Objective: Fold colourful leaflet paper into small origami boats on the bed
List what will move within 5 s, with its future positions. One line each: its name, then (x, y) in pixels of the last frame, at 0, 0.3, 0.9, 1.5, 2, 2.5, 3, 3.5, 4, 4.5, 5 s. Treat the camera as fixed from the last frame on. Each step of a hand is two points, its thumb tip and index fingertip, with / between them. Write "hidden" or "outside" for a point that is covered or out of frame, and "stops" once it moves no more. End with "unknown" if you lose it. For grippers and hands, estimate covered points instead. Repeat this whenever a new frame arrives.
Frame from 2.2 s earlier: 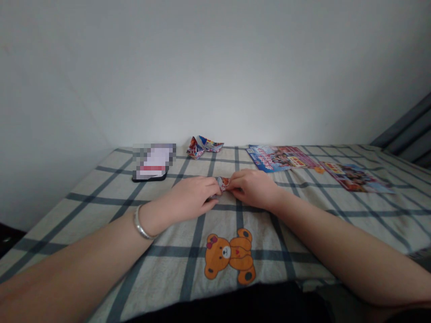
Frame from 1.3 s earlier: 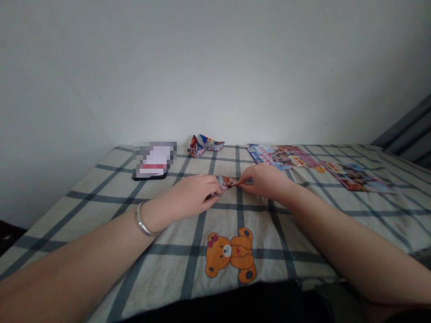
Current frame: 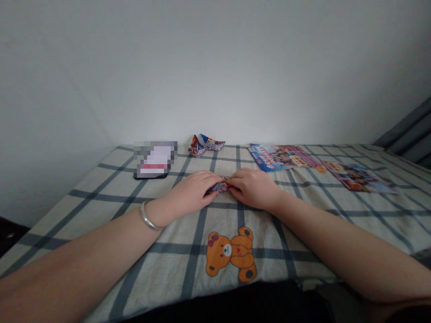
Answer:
small folded colourful leaflet paper: (222, 185) (222, 185) (218, 176) (222, 175) (223, 179) (224, 178) (227, 178) (228, 180) (228, 185) (225, 189) (225, 190)
left hand: (219, 191)/(225, 184) (218, 191)/(224, 184) (221, 179)/(219, 168) (221, 179)/(221, 169) (220, 181)/(222, 171) (221, 183)/(223, 169) (222, 182)/(227, 169) (223, 184)/(229, 171) (223, 187)/(230, 177) (218, 191)/(228, 188) (218, 194)/(228, 196)
right hand: (229, 189)/(227, 187) (230, 188)/(228, 187) (227, 183)/(223, 179) (226, 184)/(229, 183) (226, 183)/(225, 177) (226, 181)/(227, 180) (226, 180)/(225, 180) (227, 181)/(226, 182) (231, 183)/(223, 177) (231, 186)/(226, 187) (226, 199)/(228, 191)

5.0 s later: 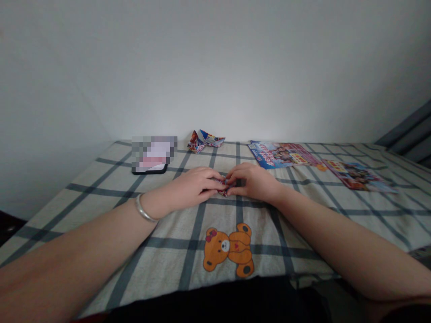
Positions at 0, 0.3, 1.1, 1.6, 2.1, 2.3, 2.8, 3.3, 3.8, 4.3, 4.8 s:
small folded colourful leaflet paper: (224, 187) (221, 184) (226, 182) (225, 184) (223, 181) (224, 182) (222, 183) (223, 182) (223, 181) (224, 177) (225, 180)
left hand: (217, 191)/(227, 192) (219, 185)/(224, 177) (222, 185)/(226, 182) (222, 183)/(221, 188) (219, 183)/(215, 186) (220, 183)/(216, 187) (221, 190)/(212, 189) (218, 184)/(213, 189) (220, 182)/(213, 188) (220, 180)/(214, 184) (220, 181)/(219, 183)
right hand: (225, 195)/(227, 188) (223, 195)/(224, 177) (223, 189)/(228, 187) (221, 187)/(229, 189) (223, 187)/(229, 187) (223, 188)/(229, 187) (222, 187)/(230, 187) (223, 187)/(231, 187) (224, 185)/(230, 188) (228, 179)/(225, 177) (225, 183)/(224, 180)

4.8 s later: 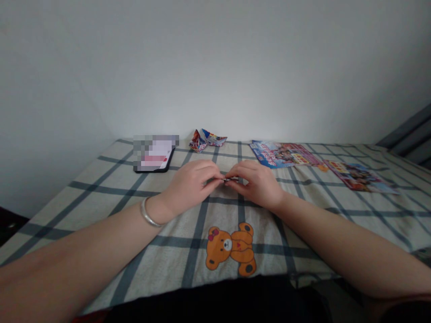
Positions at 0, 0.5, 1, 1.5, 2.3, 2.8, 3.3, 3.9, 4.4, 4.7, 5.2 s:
small folded colourful leaflet paper: (228, 179) (225, 180) (226, 178) (226, 177) (225, 169) (225, 170) (227, 174) (232, 178) (232, 183) stops
left hand: (223, 180)/(221, 182) (224, 182)/(220, 185) (223, 181)/(223, 183) (223, 181)/(222, 184) (220, 178)/(224, 168) (212, 170)/(221, 162) (210, 169)/(219, 163) (217, 176)/(226, 168) (218, 183)/(227, 181) (219, 183)/(227, 182) (221, 186)/(229, 184)
right hand: (227, 183)/(226, 179) (227, 184)/(227, 183) (227, 182)/(228, 182) (227, 184)/(227, 185) (233, 179)/(232, 179) (239, 170)/(234, 163) (245, 173)/(234, 160) (228, 188)/(230, 181) (234, 186)/(232, 182) (233, 186)/(233, 182) (240, 182)/(242, 184)

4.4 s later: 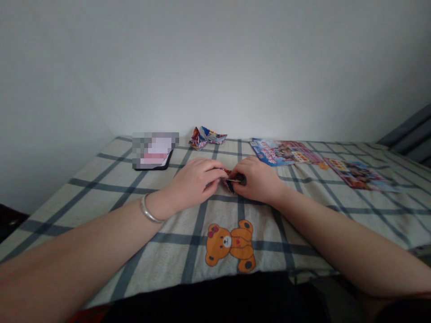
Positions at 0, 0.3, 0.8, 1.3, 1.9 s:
left hand: (218, 180)/(226, 179) (219, 180)/(227, 179) (220, 184)/(229, 181) (221, 187)/(218, 180) (221, 182)/(213, 182)
right hand: (234, 184)/(232, 180) (233, 184)/(233, 180) (240, 180)/(242, 182) (232, 177)/(235, 178) (228, 187)/(233, 177)

